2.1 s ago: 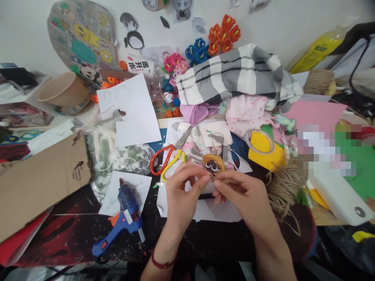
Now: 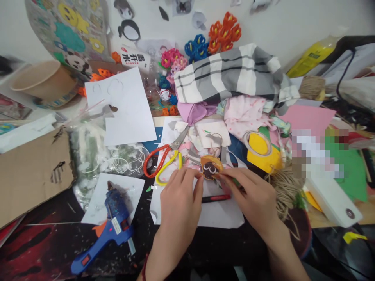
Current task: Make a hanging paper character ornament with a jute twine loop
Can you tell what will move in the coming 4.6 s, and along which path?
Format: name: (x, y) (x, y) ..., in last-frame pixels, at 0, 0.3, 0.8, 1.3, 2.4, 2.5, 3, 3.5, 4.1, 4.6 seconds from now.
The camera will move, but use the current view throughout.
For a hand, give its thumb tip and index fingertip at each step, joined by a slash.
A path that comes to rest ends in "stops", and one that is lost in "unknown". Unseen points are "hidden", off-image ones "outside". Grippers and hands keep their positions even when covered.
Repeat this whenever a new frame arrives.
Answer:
brown and orange paper character ornament with twine loop: (211, 167) (211, 167) (212, 142) (185, 20) outside (190, 14) (158, 49) (171, 59) (168, 61) (166, 48)
left hand: (199, 179)/(200, 181) (205, 176)/(207, 177) (206, 165)/(204, 164) unknown
right hand: (226, 176)/(219, 173) (223, 174)/(219, 173) (258, 170)/(249, 159) unknown

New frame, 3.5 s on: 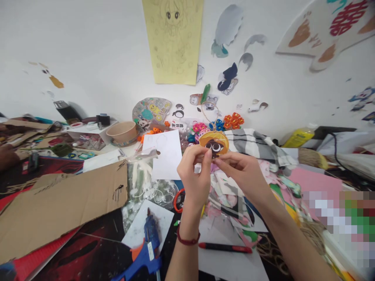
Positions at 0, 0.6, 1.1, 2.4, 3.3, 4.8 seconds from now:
brown and orange paper character ornament with twine loop: (214, 144) (213, 145) (217, 145) (236, 197) (237, 197) (231, 201)
left hand: (210, 152)/(211, 153) (210, 152)/(209, 153) (212, 154)/(212, 154) (223, 221)/(228, 221) (225, 221)/(231, 225) (218, 223)/(223, 223)
right hand: (214, 161)/(214, 163) (216, 159)/(215, 161) (220, 161)/(220, 166) (229, 210)/(227, 216) (229, 212)/(229, 216) (223, 215)/(224, 210)

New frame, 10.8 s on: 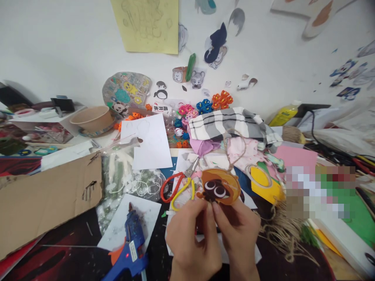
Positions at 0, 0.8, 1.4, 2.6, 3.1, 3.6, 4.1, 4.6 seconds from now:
left hand: (204, 208)/(209, 206) (202, 211)/(206, 209) (204, 208)/(207, 206) (203, 208)/(207, 205) (201, 211)/(209, 214) stops

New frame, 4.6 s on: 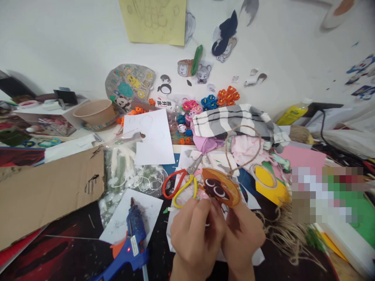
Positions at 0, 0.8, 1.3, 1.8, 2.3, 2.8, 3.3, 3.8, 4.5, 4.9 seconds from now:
brown and orange paper character ornament with twine loop: (220, 188) (219, 190) (225, 190) (224, 190) (223, 190) (220, 194) (226, 191) stops

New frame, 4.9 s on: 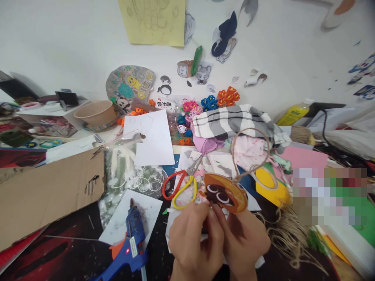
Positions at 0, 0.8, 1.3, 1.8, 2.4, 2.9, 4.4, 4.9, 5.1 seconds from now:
brown and orange paper character ornament with twine loop: (224, 194) (224, 194) (224, 194) (224, 194) (223, 194) (218, 193) (215, 178) stops
left hand: (205, 211)/(215, 218) (206, 211)/(215, 217) (205, 212)/(214, 217) (206, 212)/(214, 218) (206, 213)/(214, 217) (207, 206)/(215, 212) (200, 195)/(205, 198) (198, 196)/(203, 194) (200, 196)/(205, 194)
right hand: (215, 205)/(214, 200) (216, 205)/(213, 200) (214, 206)/(213, 201) (214, 206)/(213, 201) (214, 206)/(212, 200) (212, 205)/(210, 196) (202, 187)/(203, 189) (202, 187)/(204, 190) (204, 188)/(208, 194)

